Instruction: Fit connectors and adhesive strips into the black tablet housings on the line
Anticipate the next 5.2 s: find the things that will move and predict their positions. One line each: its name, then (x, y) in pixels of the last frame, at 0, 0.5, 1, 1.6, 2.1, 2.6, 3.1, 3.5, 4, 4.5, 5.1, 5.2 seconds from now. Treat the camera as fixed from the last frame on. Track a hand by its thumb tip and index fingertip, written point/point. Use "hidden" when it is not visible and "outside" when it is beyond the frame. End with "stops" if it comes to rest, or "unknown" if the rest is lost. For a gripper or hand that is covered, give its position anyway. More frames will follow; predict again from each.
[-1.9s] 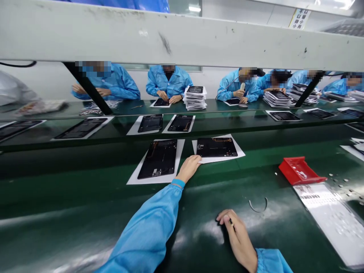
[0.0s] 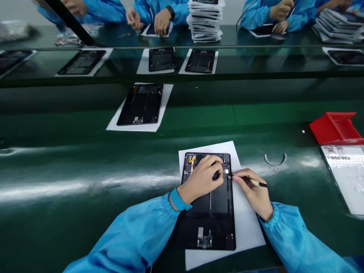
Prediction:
black tweezers with tape: (251, 181) (252, 180) (246, 177) (252, 178) (263, 171) (261, 184) (212, 256) (230, 267) (242, 225) (291, 173) (229, 204) (229, 204)
white adhesive backing strip: hidden hidden hidden hidden hidden hidden (205, 223) (212, 221) (224, 221) (284, 158) (279, 160) (279, 160)
left hand: (219, 174)/(221, 177) (219, 173)/(221, 175) (219, 173)/(221, 175) (219, 174)/(221, 174) (215, 173)/(219, 163) (213, 181)/(211, 182) (203, 253)/(199, 249) (211, 242)/(218, 241) outside/(201, 264) outside (215, 170)/(212, 171) (214, 171)/(212, 171)
right hand: (236, 176)/(235, 179) (236, 175)/(235, 177) (230, 175)/(229, 175) (235, 175)/(235, 176) (252, 167)/(249, 167) (252, 181)/(240, 179) (216, 237)/(203, 224) (226, 247)/(215, 229) (238, 220)/(231, 218) (281, 172)/(280, 171) (235, 200)/(222, 191) (236, 200)/(222, 191)

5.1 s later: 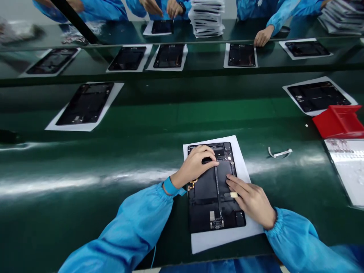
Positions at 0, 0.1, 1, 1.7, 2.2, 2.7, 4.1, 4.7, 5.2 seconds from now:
black tablet housing: (215, 187) (215, 187) (213, 184) (215, 187) (210, 179) (173, 97) (126, 94) stops
white foam sheet: (242, 171) (242, 171) (242, 171) (242, 171) (242, 199) (195, 108) (148, 103) stops
black tablet housing: (318, 96) (318, 96) (318, 96) (318, 96) (318, 96) (318, 96) (256, 101) (222, 143) (218, 167)
white foam sheet: (296, 101) (296, 101) (296, 101) (296, 101) (296, 101) (296, 101) (272, 118) (197, 117) (186, 180)
black tweezers with tape: (233, 195) (232, 195) (234, 216) (228, 175) (246, 167) (244, 163) (226, 127) (233, 189) (237, 214)
left hand: (219, 163)/(216, 163) (218, 163)/(216, 164) (219, 163)/(217, 160) (178, 208)/(184, 192) (188, 177)/(182, 167) (155, 97)/(147, 93) (198, 134)/(203, 130) (198, 132)/(201, 132) (209, 198)/(211, 202)
right hand: (239, 191)/(226, 183) (240, 191)/(226, 183) (230, 201)/(222, 198) (231, 172)/(222, 170) (245, 162)/(235, 159) (244, 161)/(236, 160) (237, 126)/(236, 125) (232, 175)/(229, 171) (237, 203)/(229, 200)

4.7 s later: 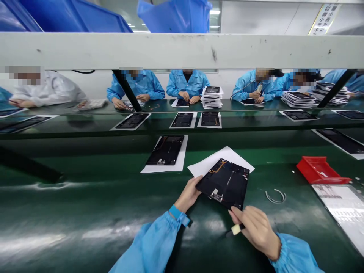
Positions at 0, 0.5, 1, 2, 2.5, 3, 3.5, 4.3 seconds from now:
black tablet housing: (224, 183) (222, 203) (227, 225) (226, 223) (225, 223) (225, 223) (226, 223) (225, 228)
white foam sheet: (206, 165) (194, 222) outside outside stops
black tweezers with tape: (235, 229) (244, 265) (272, 233) (259, 209) (258, 204) (257, 204) (261, 204) (268, 205)
left hand: (205, 176)/(207, 176) (215, 245)/(216, 255) outside (235, 201)/(236, 205) (233, 202)/(235, 205) (233, 202)/(235, 205) (233, 202)/(234, 205) (226, 201)/(227, 195)
right hand: (234, 215)/(231, 210) (241, 249)/(234, 248) (264, 223)/(248, 221) (247, 203)/(248, 207) (244, 201)/(246, 204) (244, 202)/(245, 205) (248, 204)/(249, 206) (263, 197)/(254, 205)

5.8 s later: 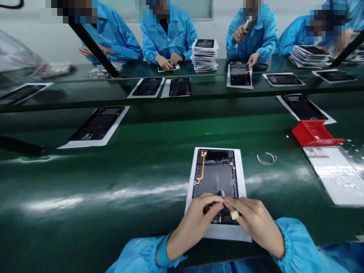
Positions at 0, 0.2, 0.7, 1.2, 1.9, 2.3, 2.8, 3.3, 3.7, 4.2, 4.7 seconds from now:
black tablet housing: (216, 184) (216, 184) (216, 184) (216, 184) (222, 179) (223, 176) (222, 175) (224, 175) (230, 175) (198, 113) (190, 105)
white foam sheet: (222, 232) (222, 232) (222, 232) (222, 232) (222, 232) (222, 232) (222, 232) (219, 226) (224, 224) (193, 136) (171, 131)
black tweezers with tape: (234, 215) (235, 223) (255, 194) (277, 166) (238, 189) (238, 189) (236, 200) (235, 173) (235, 169) (239, 165) (236, 167)
white adhesive backing strip: (222, 195) (226, 197) (234, 205) (270, 156) (270, 162) stops
left hand: (222, 202)/(226, 205) (226, 209)/(231, 213) unknown
right hand: (233, 209)/(223, 201) (240, 215)/(230, 207) (254, 195)/(251, 200) (277, 165)/(274, 162) (242, 186)/(232, 180) (241, 186)/(231, 180) (240, 195)/(223, 185) (237, 172)/(225, 161) (239, 168)/(229, 157) (240, 163)/(233, 154) (238, 165)/(229, 157)

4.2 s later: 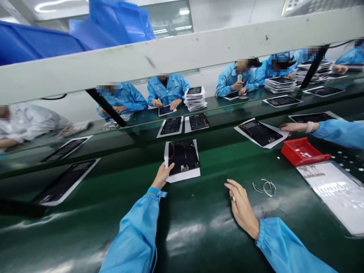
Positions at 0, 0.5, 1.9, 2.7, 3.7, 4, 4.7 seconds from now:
black tablet housing: (184, 156) (165, 164) stops
white foam sheet: (184, 175) (158, 180) stops
black tweezers with tape: (233, 199) (231, 201) (219, 193) stops
left hand: (176, 160)/(172, 160) (196, 179)/(196, 174) (218, 194)/(222, 184) stops
right hand: (234, 195)/(225, 186) (233, 198)/(223, 190) (220, 192)/(217, 188) (218, 194)/(213, 185) stops

